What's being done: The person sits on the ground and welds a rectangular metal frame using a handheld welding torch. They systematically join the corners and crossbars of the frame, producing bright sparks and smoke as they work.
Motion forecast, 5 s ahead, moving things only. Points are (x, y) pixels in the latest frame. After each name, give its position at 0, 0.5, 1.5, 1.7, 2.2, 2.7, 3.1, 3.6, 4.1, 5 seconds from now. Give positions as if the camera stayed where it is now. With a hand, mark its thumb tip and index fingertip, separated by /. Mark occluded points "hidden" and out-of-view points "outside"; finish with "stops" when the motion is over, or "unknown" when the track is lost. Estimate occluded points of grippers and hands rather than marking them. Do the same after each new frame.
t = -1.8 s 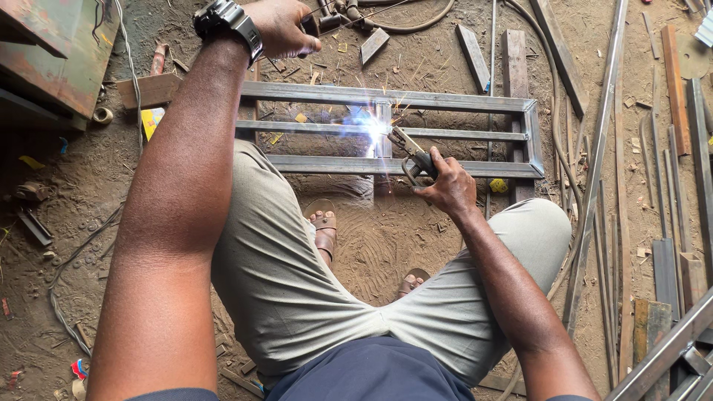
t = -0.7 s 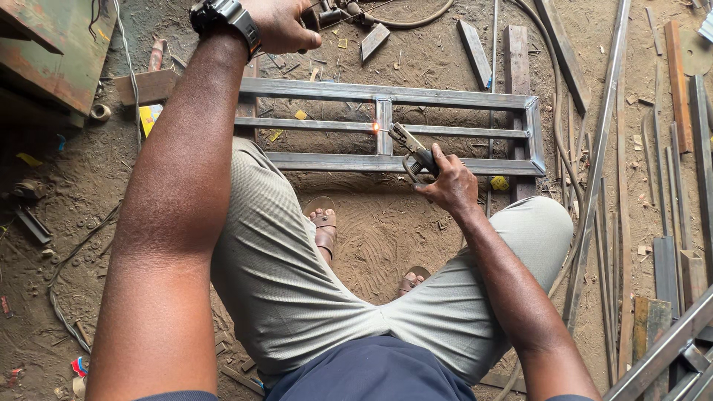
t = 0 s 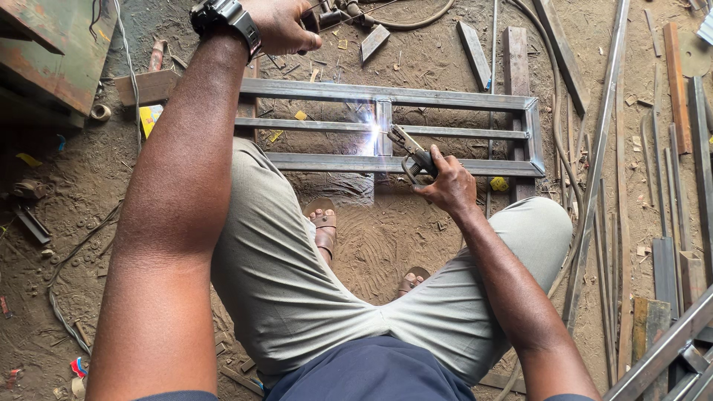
welding electrode holder: (414, 151) (418, 148) (416, 149) (416, 149) (422, 142) (438, 131) (480, 119) (525, 159) (569, 107) (579, 51)
thin spare welding rods: (317, 8) (317, 7) (317, 1) (317, 1) outside hidden hidden hidden (475, 31) (438, 62)
left hand: (319, 42)/(307, 31) (316, 40)/(304, 25) (319, 38)/(304, 27) (318, 38)/(304, 26) (326, 26)/(314, 15) (344, 6)/outside outside (437, 52)/(423, 45) (472, 35)/(449, 33) (444, 59)/(431, 59)
right hand: (413, 190)/(435, 146) (414, 187)/(438, 142) (415, 188)/(435, 143) (414, 188)/(436, 143) (421, 181)/(444, 135) (435, 171)/(459, 124) (473, 161)/(508, 116) (516, 187)/(553, 151) (550, 140)/(592, 108) (558, 84)/(598, 49)

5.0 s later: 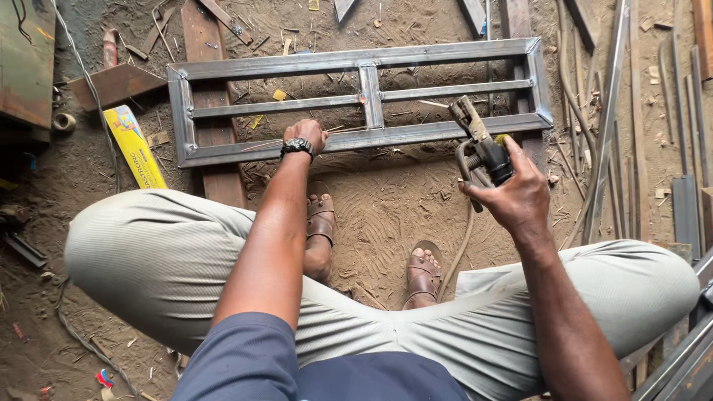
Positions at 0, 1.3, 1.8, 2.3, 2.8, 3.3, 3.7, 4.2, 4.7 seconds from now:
welding electrode holder: (481, 140) (438, 155) (427, 154) (422, 152) (421, 154) (416, 151) (412, 150) stops
right hand: (458, 188)/(508, 136) (433, 199)/(460, 149) (422, 196)/(448, 147) (418, 195)/(444, 145) (418, 197)/(441, 149) (414, 193)/(434, 145) (411, 192)/(431, 143) stops

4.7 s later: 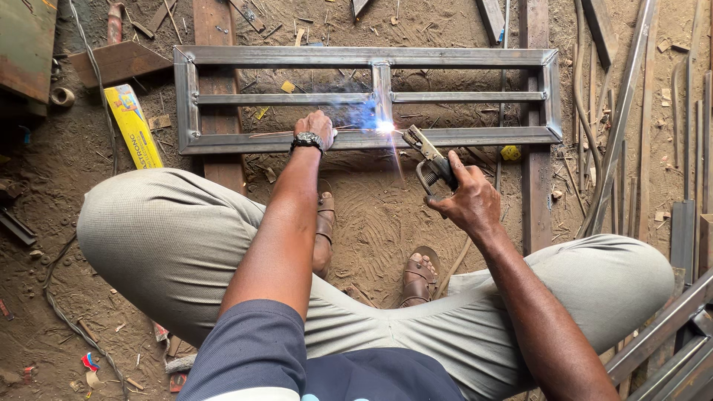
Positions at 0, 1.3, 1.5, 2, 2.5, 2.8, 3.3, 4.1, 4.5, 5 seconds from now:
welding electrode holder: (431, 159) (434, 158) (431, 158) (432, 152) (432, 155) (432, 155) (429, 156) (427, 150) stops
right hand: (429, 203)/(453, 153) (428, 204)/(456, 153) (425, 205)/(452, 153) (425, 199)/(454, 147) (425, 200)/(453, 149) (425, 202)/(453, 152) (424, 200)/(451, 150) (422, 194)/(449, 144) (418, 194)/(444, 143) (417, 193)/(443, 141)

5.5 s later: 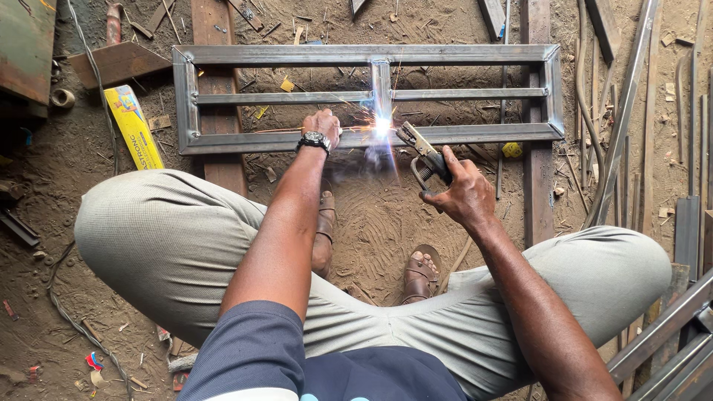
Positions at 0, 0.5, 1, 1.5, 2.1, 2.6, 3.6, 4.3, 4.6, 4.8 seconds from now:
welding electrode holder: (426, 154) (428, 155) (428, 158) (427, 159) (425, 158) (415, 152) (413, 154) (398, 166) (443, 177) (428, 160)
left hand: (343, 127)/(339, 125) (341, 132)/(335, 128) (342, 129)/(339, 128) (348, 131)/(343, 130) (350, 132)/(345, 129) (335, 120)/(334, 122) (336, 123)/(334, 125) (327, 134)/(327, 129) (329, 147)/(333, 133) (322, 154)/(322, 140)
right hand: (423, 199)/(447, 147) (422, 201)/(451, 149) (424, 203)/(449, 152) (425, 204)/(448, 153) (423, 203)/(446, 152) (411, 196)/(437, 145) (410, 199)/(434, 148) (409, 195)/(424, 149) (440, 158)/(437, 168) (424, 196)/(446, 158)

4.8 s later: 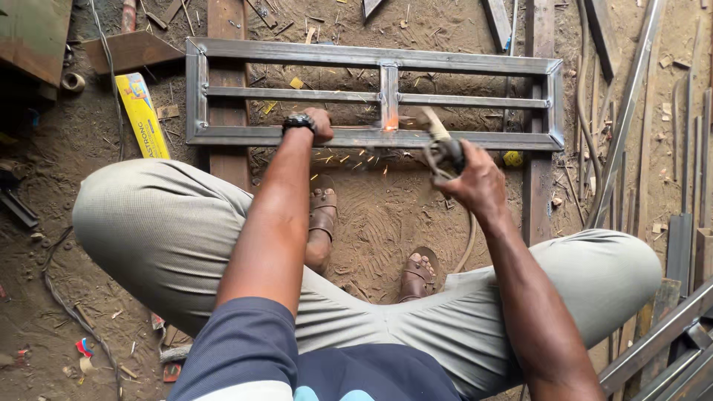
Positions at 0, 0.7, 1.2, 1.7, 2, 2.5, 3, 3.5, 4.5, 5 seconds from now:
welding electrode holder: (442, 145) (430, 164) (424, 163) stops
left hand: (332, 136)/(332, 124) (345, 140)/(318, 134) (340, 136)/(315, 125) stops
right hand: (437, 182)/(461, 145) (425, 206)/(455, 164) (419, 207)/(448, 164) stops

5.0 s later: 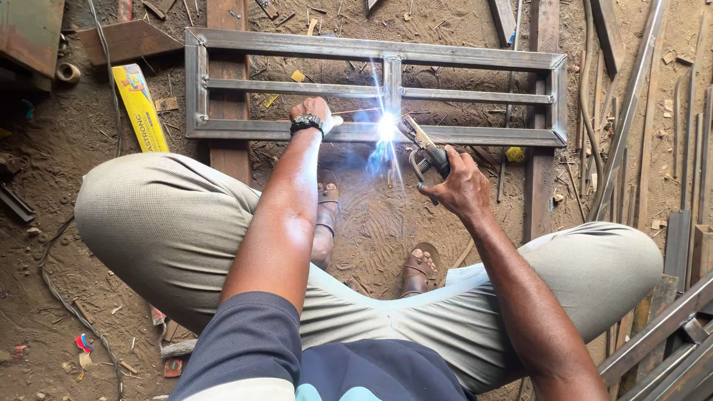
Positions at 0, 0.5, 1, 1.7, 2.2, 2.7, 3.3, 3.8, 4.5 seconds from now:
welding electrode holder: (426, 148) (424, 148) (426, 147) (428, 146) (428, 147) (432, 143) (429, 152) (435, 134) (480, 104)
thin spare welding rods: (340, 113) (341, 113) (342, 112) (344, 110) (344, 107) (347, 108) (350, 109) (340, 97) (336, 67)
left hand: (347, 121)/(322, 112) (346, 122)/(323, 114) (346, 110)/(324, 112) (350, 121)/(323, 118) (350, 115)/(326, 115) (347, 108)/(323, 112) (347, 108)/(322, 111) (335, 98)/(315, 110) (330, 92)/(321, 78)
right hand: (420, 191)/(449, 148) (419, 190)/(446, 148) (420, 187)/(451, 146) (421, 188)/(451, 147) (420, 189)/(450, 147) (425, 184)/(456, 144) (422, 189)/(450, 148) (422, 172)/(460, 131) (456, 147)/(504, 125)

